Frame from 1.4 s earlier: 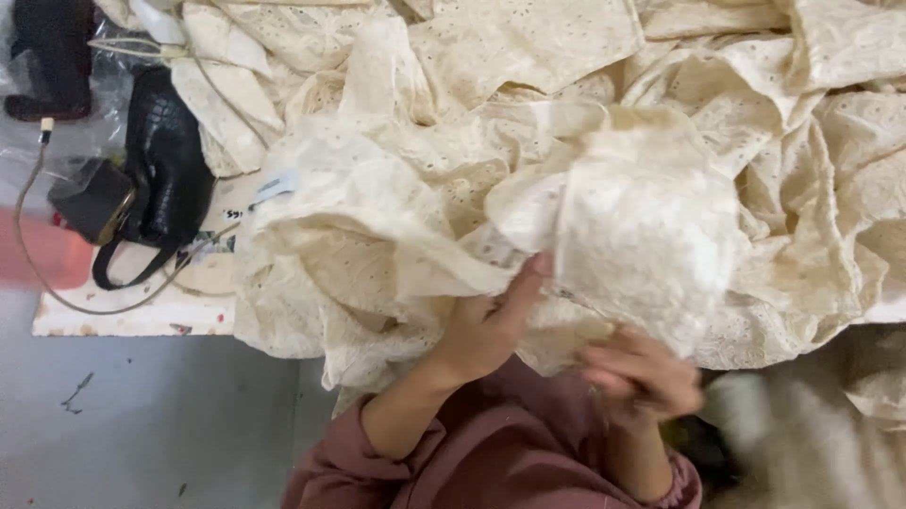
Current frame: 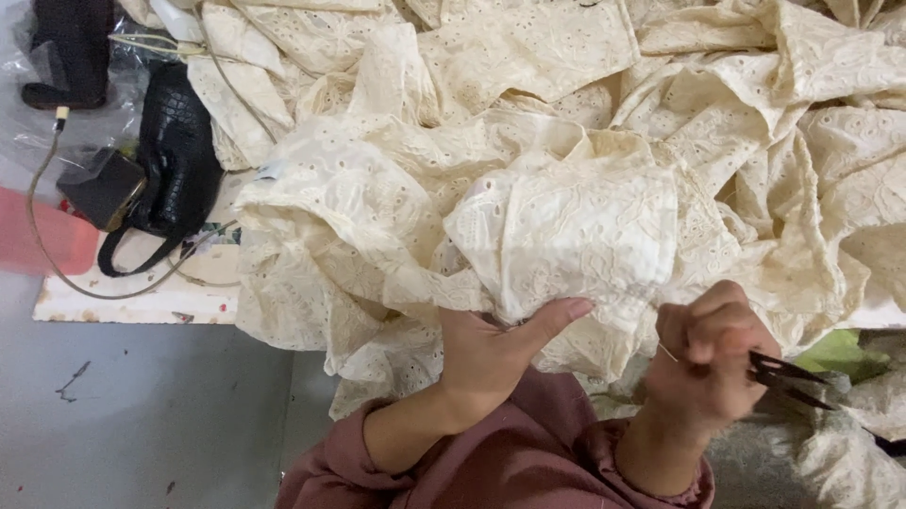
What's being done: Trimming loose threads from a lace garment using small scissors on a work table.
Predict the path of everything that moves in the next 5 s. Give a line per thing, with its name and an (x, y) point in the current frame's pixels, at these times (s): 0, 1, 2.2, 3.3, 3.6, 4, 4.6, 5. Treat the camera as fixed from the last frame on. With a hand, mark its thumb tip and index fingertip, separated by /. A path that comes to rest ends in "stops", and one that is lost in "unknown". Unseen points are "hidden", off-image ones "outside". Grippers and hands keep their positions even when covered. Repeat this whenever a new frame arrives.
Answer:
cream eyelet lace garment: (481, 247) (485, 248) (465, 238) (482, 219) (488, 216) (501, 223) (490, 214) (487, 219)
small black thread scissors: (781, 378) (687, 319) (673, 215) (622, 229) (675, 302) (665, 267) (677, 257) (680, 261)
left hand: (587, 304)/(570, 295) (546, 355)/(512, 339) (467, 274)/(447, 269) (518, 213)/(485, 191) (507, 206)/(517, 223) (569, 244)/(561, 242) (578, 238)/(569, 237) (580, 244)/(572, 239)
right hand: (700, 327)/(699, 361) (657, 311)/(711, 293) (625, 203)/(631, 197) (594, 213)/(596, 196) (637, 221)/(643, 245) (622, 231)/(635, 231) (662, 267)/(668, 242) (642, 274)/(657, 237)

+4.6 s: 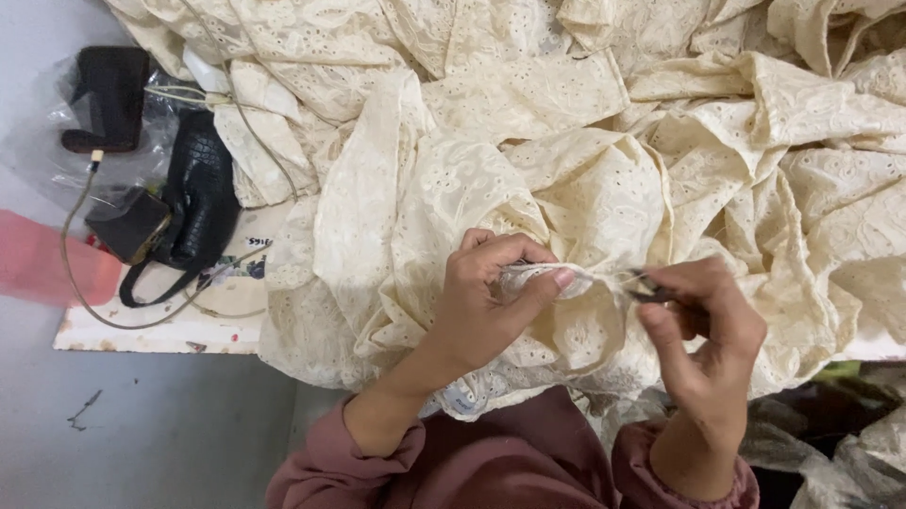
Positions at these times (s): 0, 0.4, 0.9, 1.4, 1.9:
small black thread scissors: (662, 294) (665, 298) (699, 297) (696, 278) (597, 367)
left hand: (570, 277)/(562, 275) (571, 282)/(565, 277) (540, 281)/(534, 260) (498, 249)/(506, 240) (454, 207)/(446, 183)
right hand: (648, 304)/(654, 279) (631, 310)/(644, 274) (658, 274)/(647, 276) (662, 266)/(656, 273) (591, 304)/(576, 291)

